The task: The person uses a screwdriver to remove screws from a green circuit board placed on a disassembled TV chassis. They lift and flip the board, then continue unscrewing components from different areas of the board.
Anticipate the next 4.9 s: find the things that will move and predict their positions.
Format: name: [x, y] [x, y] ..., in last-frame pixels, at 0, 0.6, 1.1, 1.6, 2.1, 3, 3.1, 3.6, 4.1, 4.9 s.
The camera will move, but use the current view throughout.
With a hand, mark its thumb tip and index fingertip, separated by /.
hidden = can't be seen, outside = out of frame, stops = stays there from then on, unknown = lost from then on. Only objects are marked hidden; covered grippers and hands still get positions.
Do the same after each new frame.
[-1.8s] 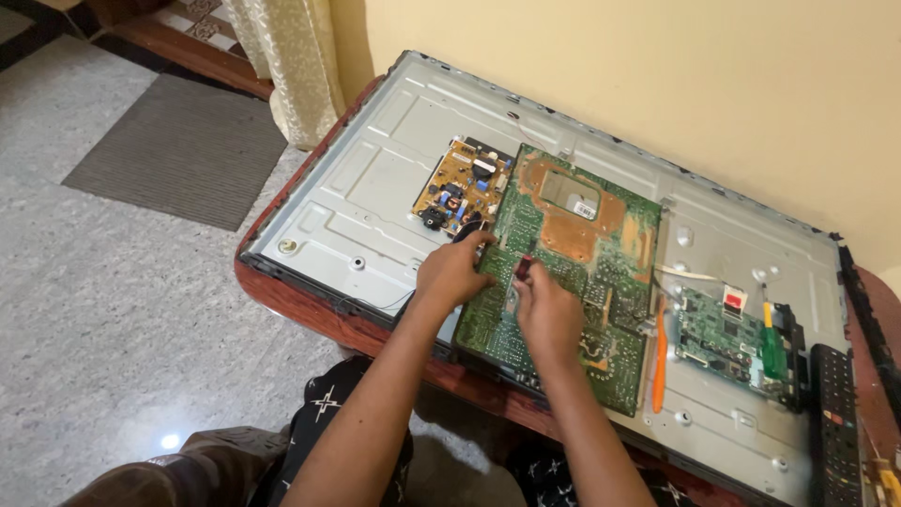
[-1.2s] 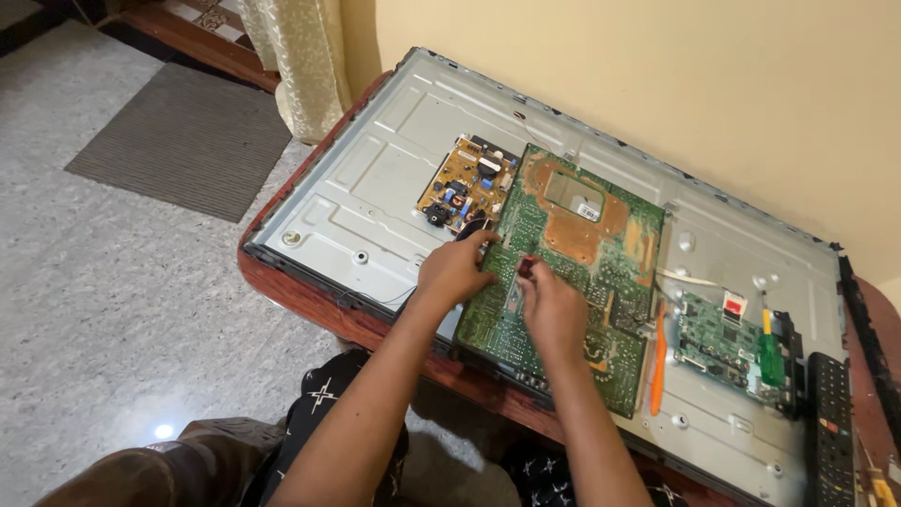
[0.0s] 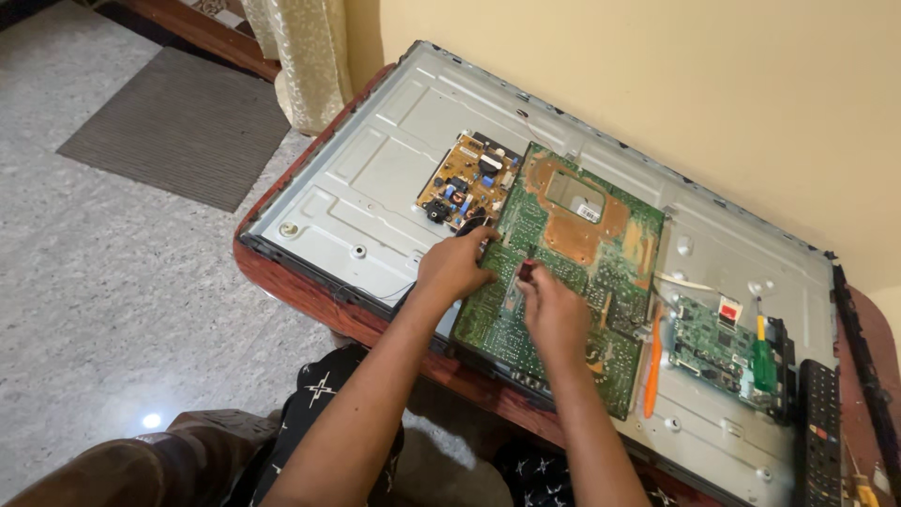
small red and black screwdriver: [527, 270] [526, 272] [529, 268] [531, 274] [526, 262] [528, 269] [529, 276] [549, 265] [540, 268] [533, 286]
left hand: [495, 282]/[493, 238] [496, 281]/[495, 238] [496, 282]/[495, 239] [497, 283]/[495, 239] [497, 282]/[496, 240] [497, 284]/[495, 238] [508, 272]/[509, 221] [534, 280]/[534, 264] [500, 242]/[494, 232] [491, 273]/[493, 244]

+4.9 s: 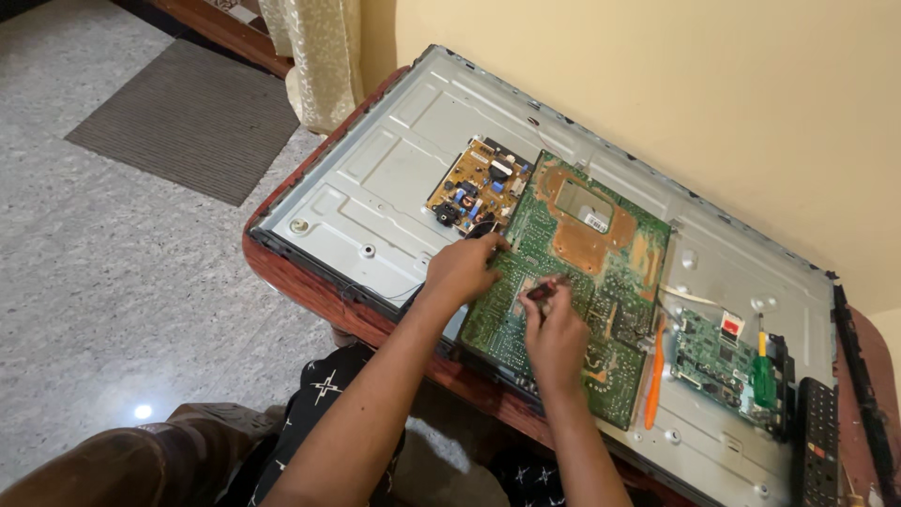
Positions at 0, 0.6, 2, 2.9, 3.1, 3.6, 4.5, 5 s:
small red and black screwdriver: [542, 292] [539, 296] [542, 279] [533, 298] [534, 304] [530, 305] [541, 316] [560, 328]
right hand: [526, 295]/[545, 284] [528, 297]/[541, 285] [530, 286]/[542, 271] [521, 304]/[535, 289] [522, 309]/[534, 295] [521, 313]/[533, 295] [529, 323]/[537, 302] [547, 334]/[554, 317]

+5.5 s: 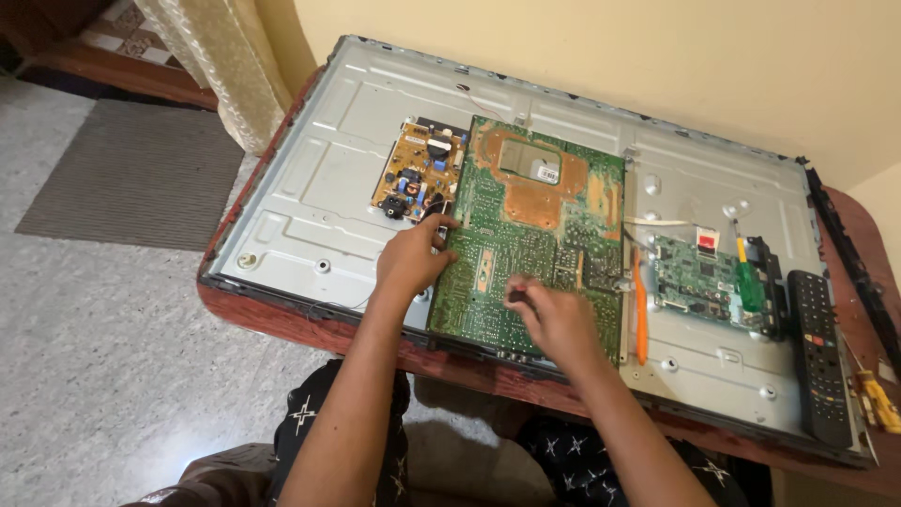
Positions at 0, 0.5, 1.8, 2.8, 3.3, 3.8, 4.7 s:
small red and black screwdriver: [517, 296] [498, 294] [490, 274] [461, 224] [446, 219] [435, 213] [430, 211]
orange brush: [641, 310] [641, 310] [641, 310] [628, 314] [652, 277] [522, 345] [517, 327]
left hand: [454, 259]/[452, 227] [454, 259]/[452, 228] [474, 231]/[474, 208] [462, 210]/[471, 200] [447, 206]/[454, 198] [437, 208]/[445, 199] [435, 205]/[434, 196]
right hand: [508, 303]/[510, 286] [495, 305]/[495, 287] [498, 294]/[501, 272] [618, 325]/[645, 297] [665, 300]/[662, 273] [555, 337]/[534, 327] [557, 333]/[538, 325]

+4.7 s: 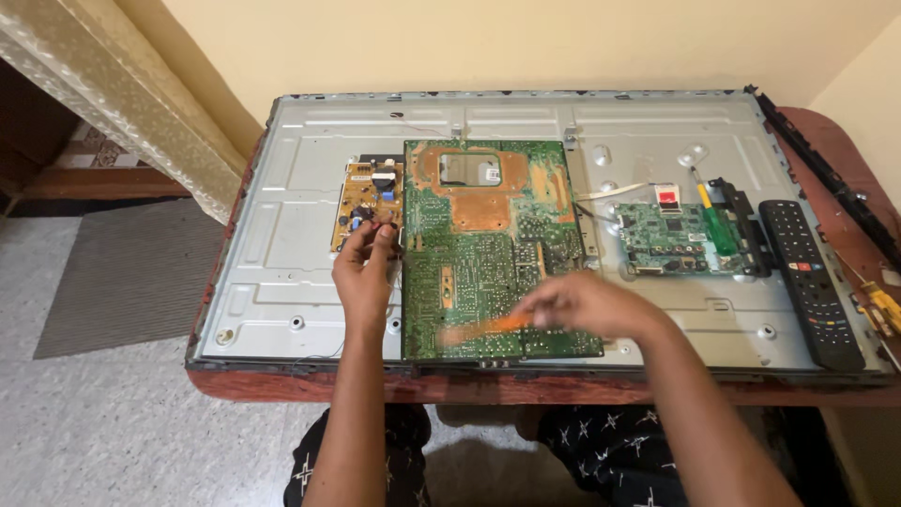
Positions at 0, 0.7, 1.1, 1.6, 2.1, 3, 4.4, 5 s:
small red and black screwdriver: [384, 237] [387, 233] [398, 228] [472, 241] [557, 195] [522, 205] [606, 202] [556, 209]
orange brush: [493, 327] [496, 369] [637, 253] hidden hidden [615, 305] stops
left hand: [386, 230]/[385, 222] [394, 229]/[392, 216] [403, 221]/[401, 208] [480, 254]/[484, 236] [432, 243]/[419, 222] [435, 268]/[406, 223] [472, 258]/[431, 221] [475, 262]/[438, 225]
right hand: [535, 322]/[516, 318] [535, 349]/[518, 345] [673, 274]/[663, 264] [519, 265]/[517, 241] [533, 218]/[540, 208] [515, 224]/[518, 211] [580, 227]/[593, 213] [547, 229]/[552, 218]

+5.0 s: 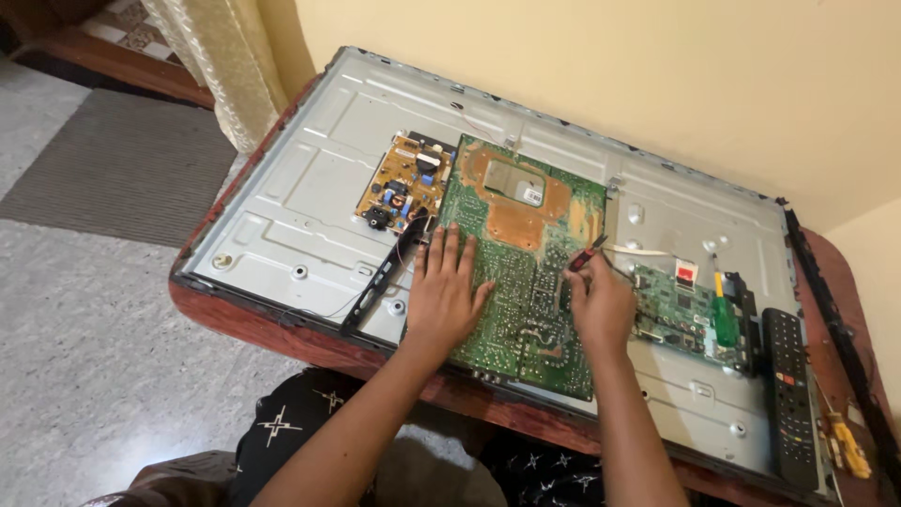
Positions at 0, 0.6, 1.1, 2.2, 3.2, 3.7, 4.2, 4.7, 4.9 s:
small red and black screwdriver: [584, 256] [583, 255] [581, 254] [575, 270] [572, 291] [707, 308] [709, 317] [655, 317] [630, 333]
left hand: [492, 280]/[468, 233] [491, 281]/[468, 234] [493, 284]/[469, 236] [491, 278]/[468, 231] [491, 280]/[470, 233] [434, 337]/[403, 279] [491, 332]/[510, 289] [436, 308]/[434, 252] [472, 343]/[469, 291]
right hand: [570, 272]/[578, 263] [569, 272]/[576, 262] [567, 271]/[576, 263] [565, 288]/[572, 280] [566, 303]/[569, 290] [677, 309]/[698, 305] [672, 307]/[684, 299] [634, 307]/[644, 300] [615, 326]/[622, 321]

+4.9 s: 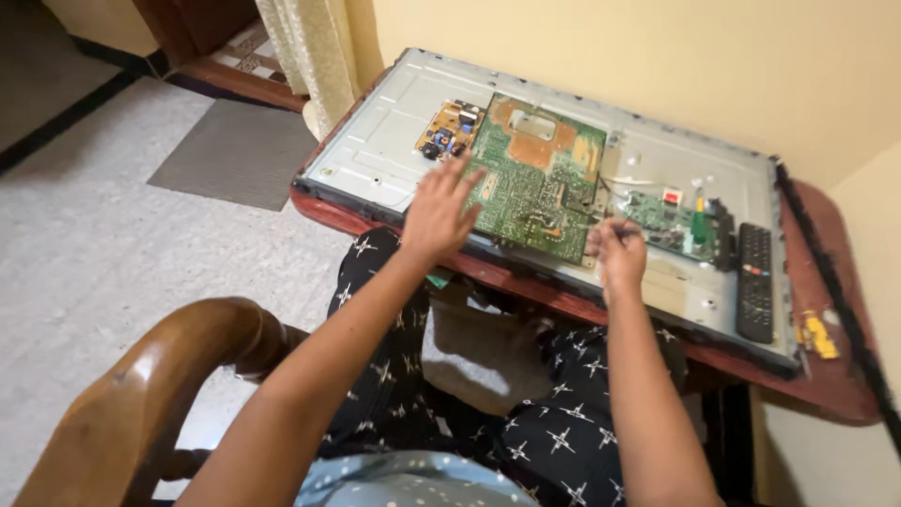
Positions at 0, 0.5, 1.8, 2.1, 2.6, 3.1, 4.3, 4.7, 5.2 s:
small red and black screwdriver: [617, 231] [613, 228] [601, 213] [599, 212] [604, 222] [607, 217] hidden hidden hidden
large green circuit board with copper patches: [535, 176] [535, 176] [535, 176] [535, 176] [535, 176] [535, 176] [541, 180] [554, 170] [575, 174]
left hand: [484, 205]/[482, 167] [520, 249]/[539, 218] [518, 279]/[533, 225] [527, 278]/[534, 226] [534, 275]/[535, 229] [532, 259]/[530, 221] [469, 159]/[469, 168] [479, 150]/[475, 145] [497, 147]/[491, 135]
right hand: [604, 226]/[611, 223] [597, 226]/[610, 222] [584, 216]/[595, 212] [582, 214]/[592, 217] [587, 218]/[594, 223] [596, 215]/[604, 216] [606, 214]/[602, 219] [615, 207]/[611, 211] [651, 203]/[634, 214]

